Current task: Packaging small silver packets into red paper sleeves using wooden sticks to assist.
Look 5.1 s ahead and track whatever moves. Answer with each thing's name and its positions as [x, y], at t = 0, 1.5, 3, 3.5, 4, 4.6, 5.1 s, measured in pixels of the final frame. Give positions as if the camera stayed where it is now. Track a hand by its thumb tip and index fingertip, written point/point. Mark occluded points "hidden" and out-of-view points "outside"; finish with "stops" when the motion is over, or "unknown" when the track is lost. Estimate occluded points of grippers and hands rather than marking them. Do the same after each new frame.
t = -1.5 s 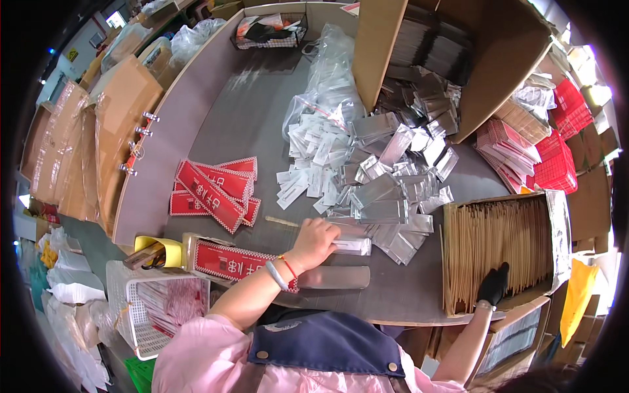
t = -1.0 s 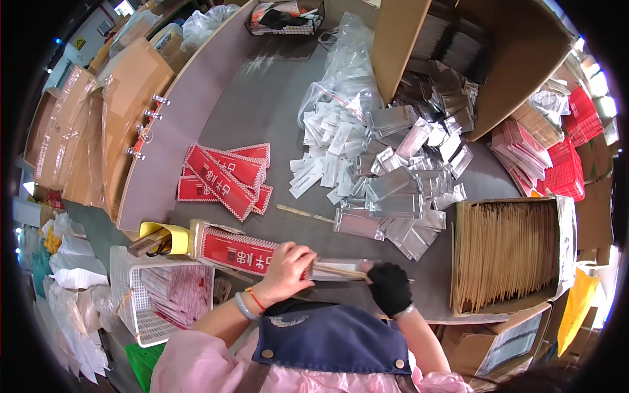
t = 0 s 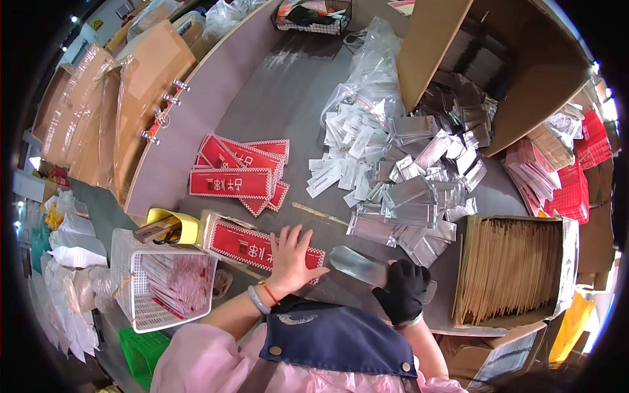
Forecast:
flat metal guide plate: [381, 274] [354, 273] [393, 264] [377, 283] [360, 275] stops
red paper sleeve: [263, 251] [263, 251] [254, 195] [232, 176] stops
silver packet with white sachet: hidden hidden hidden hidden hidden [402, 194] [387, 242]
left hand: [322, 267]/[309, 232] [395, 203]/[393, 188] [308, 231]/[310, 228] [323, 268]/[306, 231] [330, 203]/[324, 191] [393, 198]/[387, 191] [375, 245]/[371, 236]
right hand: [374, 289]/[390, 267] [494, 285]/[497, 283] [381, 284]/[398, 262] [367, 297]/[381, 271] [426, 263]/[442, 250] [492, 288]/[496, 287] [502, 292]/[508, 287]

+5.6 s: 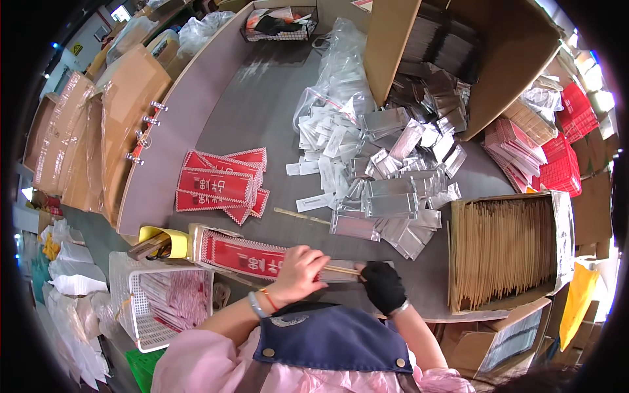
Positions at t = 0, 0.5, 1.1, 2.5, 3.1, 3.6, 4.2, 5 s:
flat metal guide plate: [352, 273] [359, 271] [372, 267] [345, 274] [345, 274] [345, 274] [358, 267] [335, 274]
red paper sleeve: [260, 260] [268, 262] [213, 188] [213, 188] [213, 188] [213, 188] [213, 188] hidden
red paper sleeve: hidden hidden [249, 256] [249, 256] [249, 256] [268, 262] [256, 245] [212, 181]
silver packet with white sachet: hidden hidden hidden [385, 192] [366, 259] [346, 270] hidden hidden
pair of wooden sticks: hidden hidden hidden hidden [420, 247] [348, 269] hidden hidden
left hand: [320, 286]/[324, 257] [328, 276]/[339, 261] [314, 268]/[300, 237] [377, 196]/[373, 187] [352, 260]/[348, 250] [324, 287]/[329, 258] [316, 268]/[322, 265] [310, 270]/[290, 232]
right hand: [366, 278]/[362, 271] [341, 286]/[351, 257] [365, 283]/[379, 257] [484, 268]/[488, 265] [437, 267]/[437, 259] [368, 276]/[368, 270] [356, 286]/[364, 259] [326, 289]/[332, 262]

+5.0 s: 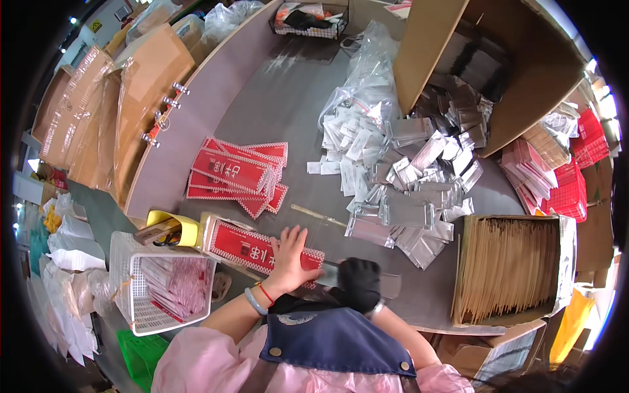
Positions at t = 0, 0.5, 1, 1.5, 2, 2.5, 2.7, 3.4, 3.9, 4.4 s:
flat metal guide plate: [346, 278] [349, 280] [355, 280] [355, 280] [355, 280] [355, 280] [355, 280] [363, 276] [378, 280] [347, 278]
red paper sleeve: [263, 253] [263, 253] [263, 253] [263, 253] [263, 253] [264, 254] [266, 256] [268, 250] [225, 185] [225, 185]
silver packet with white sachet: hidden hidden hidden [353, 199] [342, 198] [348, 280] [346, 279] hidden hidden hidden
pair of wooden sticks: hidden hidden hidden hidden hidden [389, 267] [353, 280] hidden hidden hidden
left hand: [321, 272]/[305, 232] [348, 206]/[355, 187] [320, 208]/[315, 197] [350, 211]/[342, 198] [334, 218]/[328, 208] [322, 287]/[329, 262] [318, 289]/[326, 262] [326, 275]/[333, 271] [322, 272]/[304, 234] [322, 243]/[313, 219]
right hand: [335, 292]/[344, 266] [381, 276]/[394, 258] [403, 276]/[415, 260] [480, 281]/[493, 277] [487, 285]/[493, 284] [421, 289]/[419, 280] [377, 291]/[376, 280] [358, 291]/[371, 264] [369, 294]/[384, 271] [350, 282]/[362, 257]

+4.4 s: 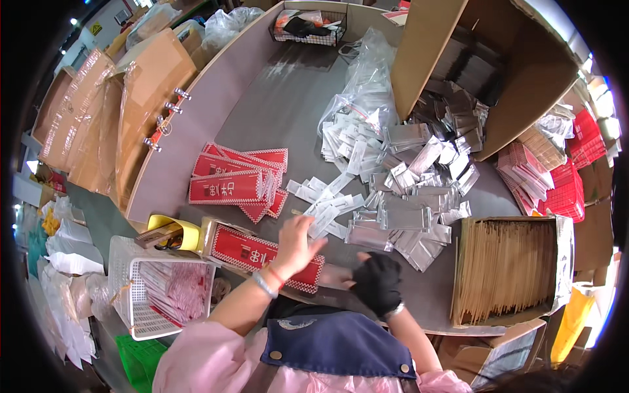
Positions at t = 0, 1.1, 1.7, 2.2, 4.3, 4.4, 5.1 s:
flat metal guide plate: [349, 279] [382, 284] stops
red paper sleeve: [263, 257] [263, 257] [266, 256] [282, 264] [222, 211] stops
red paper sleeve: hidden hidden hidden hidden [264, 257] [264, 257] [279, 263]
silver packet with white sachet: hidden [397, 220] [356, 280] hidden hidden hidden hidden
silver packet with white sachet: hidden hidden hidden hidden [367, 239] [367, 242] [362, 280]
pair of wooden sticks: hidden [521, 271] [365, 274] hidden hidden hidden hidden
left hand: [323, 246]/[314, 221] [388, 231]/[393, 210] [327, 288]/[333, 263] [339, 288]/[351, 265] [356, 245]/[360, 232] [355, 253]/[354, 242] [335, 291]/[345, 265]
right hand: [351, 284]/[363, 259] [498, 293]/[497, 293] [396, 291]/[393, 279] [355, 287]/[361, 275] [488, 289]/[493, 288] [498, 292]/[502, 290] [385, 284]/[386, 282]

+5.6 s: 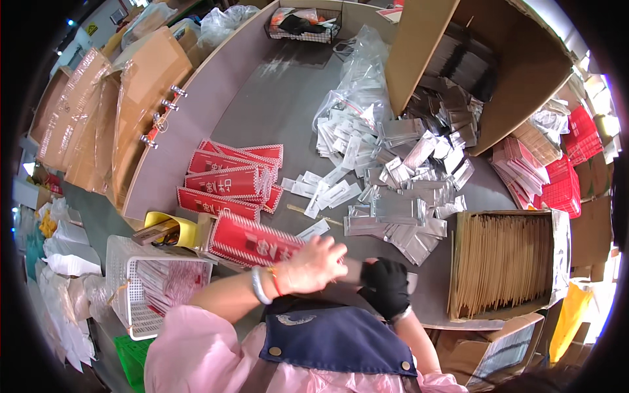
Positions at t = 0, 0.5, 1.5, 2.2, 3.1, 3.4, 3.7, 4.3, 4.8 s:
flat metal guide plate: [366, 273] [376, 276] [369, 275] [369, 275] [369, 275] [379, 274] [386, 267] [371, 279] [347, 275]
red paper sleeve: [267, 247] [221, 180] [221, 180] [221, 180] [221, 180] [221, 180] hidden hidden hidden
red paper sleeve: hidden [260, 252] [260, 252] [260, 252] [284, 259] [283, 257] [244, 188] [221, 176] [221, 176]
silver packet with white sachet: hidden hidden [385, 215] [367, 272] hidden hidden hidden hidden hidden
pair of wooden sticks: hidden hidden hidden [459, 252] [356, 282] hidden hidden hidden hidden
left hand: [330, 272]/[332, 271] [321, 271]/[302, 235] [376, 219]/[373, 210] [353, 273]/[353, 262] [335, 284]/[348, 259] [345, 276]/[358, 268] [300, 225]/[303, 222] [322, 270]/[306, 234] [320, 212]/[312, 197]
right hand: [359, 289]/[372, 263] [365, 294]/[379, 270] [482, 288]/[490, 285] [467, 284]/[467, 279] [367, 282]/[377, 272] [348, 283]/[365, 262] [373, 282]/[390, 258] [358, 295]/[368, 271] [382, 268]/[396, 246]

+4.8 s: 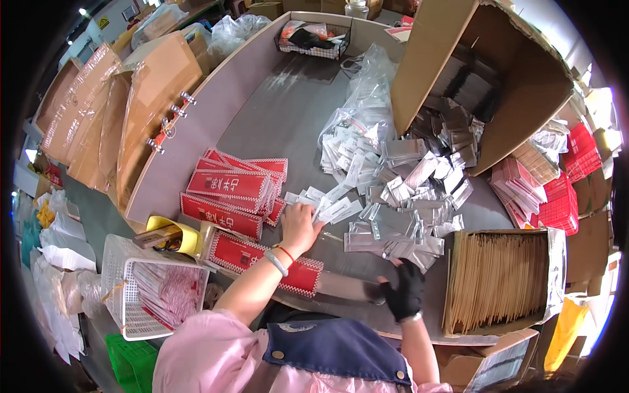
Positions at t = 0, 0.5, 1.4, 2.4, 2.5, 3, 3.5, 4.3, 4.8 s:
flat metal guide plate: [349, 288] [383, 286] [383, 286] [383, 286] [379, 289] [385, 282] [360, 292] stops
red paper sleeve: [263, 264] [263, 264] [263, 264] [277, 266] [284, 269] [233, 172] stops
silver packet with white sachet: hidden [354, 221] [388, 223] hidden hidden hidden hidden hidden hidden
silver packet with white sachet: hidden hidden hidden hidden hidden hidden hidden [396, 225] [383, 233]
left hand: [322, 226]/[314, 212] [348, 227]/[343, 222] [379, 230]/[381, 220] [337, 293]/[348, 271] [338, 290]/[349, 276] [299, 242]/[296, 218] [322, 283]/[306, 243] [385, 233]/[383, 220] [373, 239]/[379, 219]
right hand: [380, 283]/[394, 263] [480, 302]/[489, 299] [488, 301]/[495, 296] [342, 296]/[351, 278] [350, 299]/[363, 275] [375, 301]/[391, 278] [348, 307]/[358, 282] [477, 303]/[483, 301] [478, 300]/[484, 295]

